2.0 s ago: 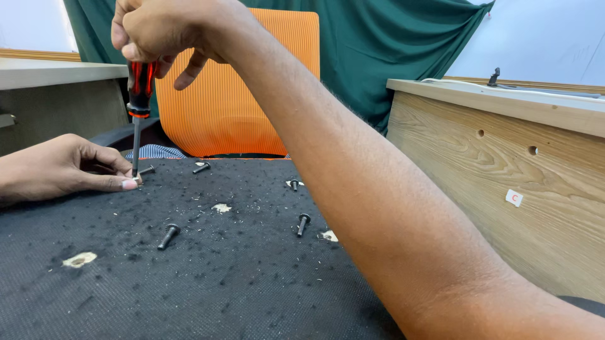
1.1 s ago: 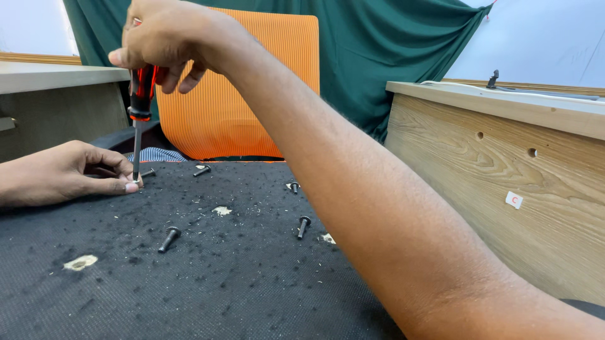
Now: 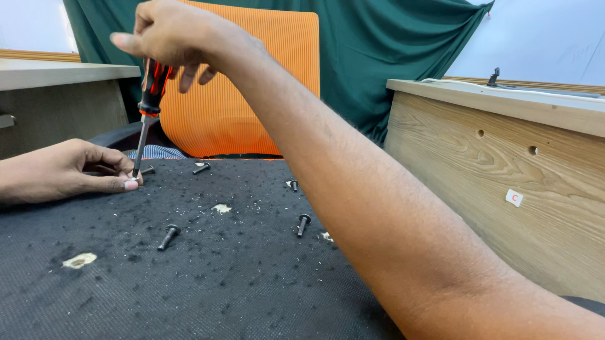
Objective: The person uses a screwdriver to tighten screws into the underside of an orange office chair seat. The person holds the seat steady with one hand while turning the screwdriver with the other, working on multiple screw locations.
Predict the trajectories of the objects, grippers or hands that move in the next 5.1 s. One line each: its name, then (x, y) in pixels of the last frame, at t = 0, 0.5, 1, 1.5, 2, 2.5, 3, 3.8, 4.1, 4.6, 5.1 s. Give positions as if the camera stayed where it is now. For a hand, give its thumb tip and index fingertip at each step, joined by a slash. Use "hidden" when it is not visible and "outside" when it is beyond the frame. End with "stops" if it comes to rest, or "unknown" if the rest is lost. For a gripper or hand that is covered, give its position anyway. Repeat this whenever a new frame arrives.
red and black screwdriver: (150, 104) (145, 102) (140, 103) (148, 103) (143, 103) (145, 103) (147, 102) (148, 102) (149, 101) (139, 102) (139, 100)
left hand: (133, 189)/(123, 187) (133, 188)/(129, 189) (135, 190)/(128, 189) (136, 187)/(127, 189) (132, 187)/(121, 189) (132, 187)/(126, 190) (133, 187)/(132, 189) stops
right hand: (132, 41)/(149, 36) (119, 49)/(148, 43) (117, 39)/(156, 41) (140, 55)/(167, 62) (119, 51)/(136, 49) (128, 48)/(137, 59) (113, 46)/(148, 68) (137, 55)/(132, 44) (141, 47)/(135, 45) (101, 44)/(116, 53) (114, 34)/(149, 60)

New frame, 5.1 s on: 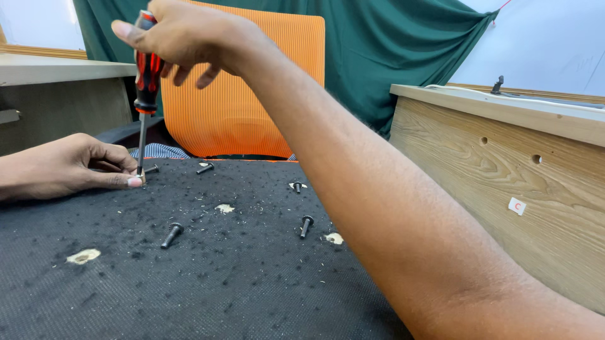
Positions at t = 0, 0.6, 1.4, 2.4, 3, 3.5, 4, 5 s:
red and black screwdriver: (146, 98) (159, 101) (166, 104) (160, 102) (151, 101) (149, 102) (151, 102) (162, 102)
right hand: (124, 33)/(157, 60) (146, 47)/(179, 63) (154, 46)/(187, 64) (144, 44)/(175, 60) (133, 46)/(136, 40) (157, 64)/(132, 30) (136, 57)/(146, 48) (146, 35)/(184, 54)

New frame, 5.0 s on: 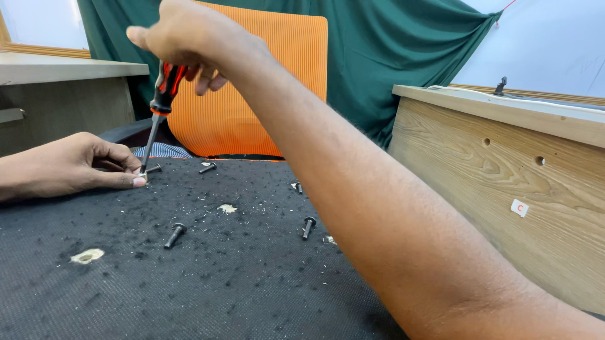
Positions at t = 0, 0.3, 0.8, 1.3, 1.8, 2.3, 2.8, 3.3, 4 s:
red and black screwdriver: (163, 101) (148, 100) (155, 100) (161, 101) (173, 103) (159, 101) (162, 101) (151, 100) (154, 101)
right hand: (147, 34)/(185, 54) (117, 44)/(129, 50) (132, 26)/(156, 59) (147, 39)/(173, 69) (170, 56)/(200, 68) (140, 36)/(177, 64) (149, 34)/(181, 44) (143, 39)/(173, 54) (143, 46)/(132, 18)

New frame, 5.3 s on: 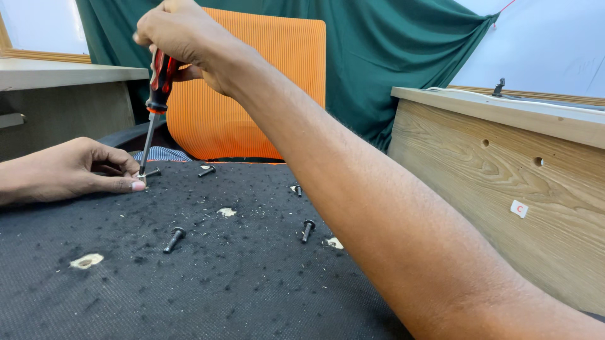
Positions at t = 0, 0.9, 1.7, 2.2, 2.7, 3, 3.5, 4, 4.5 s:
red and black screwdriver: (158, 100) (149, 102) (148, 103) (152, 103) (147, 101) (156, 103) (145, 103) (155, 104) (162, 104)
right hand: (137, 37)/(147, 43) (125, 41)/(129, 36) (123, 46)/(111, 23) (130, 52)/(141, 45) (109, 26)/(119, 32) (129, 43)/(148, 49) (130, 55)/(136, 56) (143, 50)/(163, 63) (172, 35)/(180, 51)

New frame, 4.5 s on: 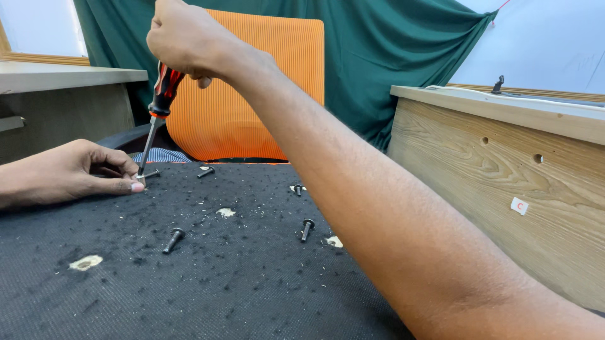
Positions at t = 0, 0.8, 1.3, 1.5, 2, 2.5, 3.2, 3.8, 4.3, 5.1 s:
red and black screwdriver: (161, 105) (167, 106) (162, 105) (169, 108) (155, 96) (143, 89) (151, 94) (148, 95) (144, 95) (152, 97)
silver screw: (141, 181) (142, 182) (141, 182) (141, 181) (138, 176) (134, 171) (139, 175) stops
right hand: (170, 36)/(179, 52) (155, 41)/(189, 70) (139, 37)/(171, 61) (159, 51)/(191, 72) (136, 31)/(166, 63) (133, 42)/(149, 63) (115, 16)/(154, 34) (123, 34)/(159, 37) (121, 42)/(138, 37) (136, 38)/(160, 41)

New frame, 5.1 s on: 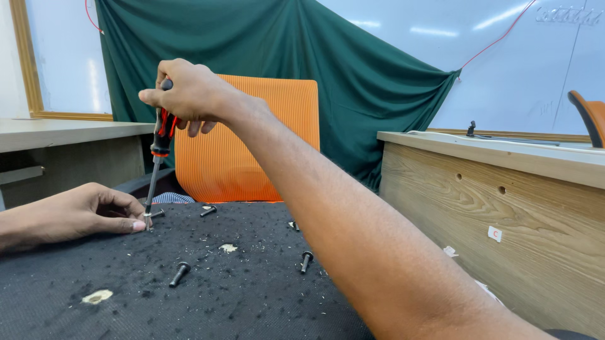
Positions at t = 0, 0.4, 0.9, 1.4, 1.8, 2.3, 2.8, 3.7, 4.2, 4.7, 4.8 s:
left hand: (143, 229)/(142, 229) (147, 227)/(137, 230) (144, 228)/(140, 228) (143, 227)/(137, 229) (139, 230)/(138, 231) (137, 230)/(136, 231) (136, 229)/(137, 230) (139, 227)/(139, 230) (138, 229)/(138, 230) (147, 181)/(154, 179) (154, 179)/(166, 177)
right hand: (150, 96)/(171, 97) (149, 93)/(183, 108) (162, 96)/(191, 111) (151, 91)/(182, 119) (146, 101)/(159, 113) (170, 106)/(187, 120) (156, 95)/(181, 113) (146, 91)/(170, 111) (149, 96)/(151, 91) (143, 75)/(152, 89) (142, 77)/(153, 94)

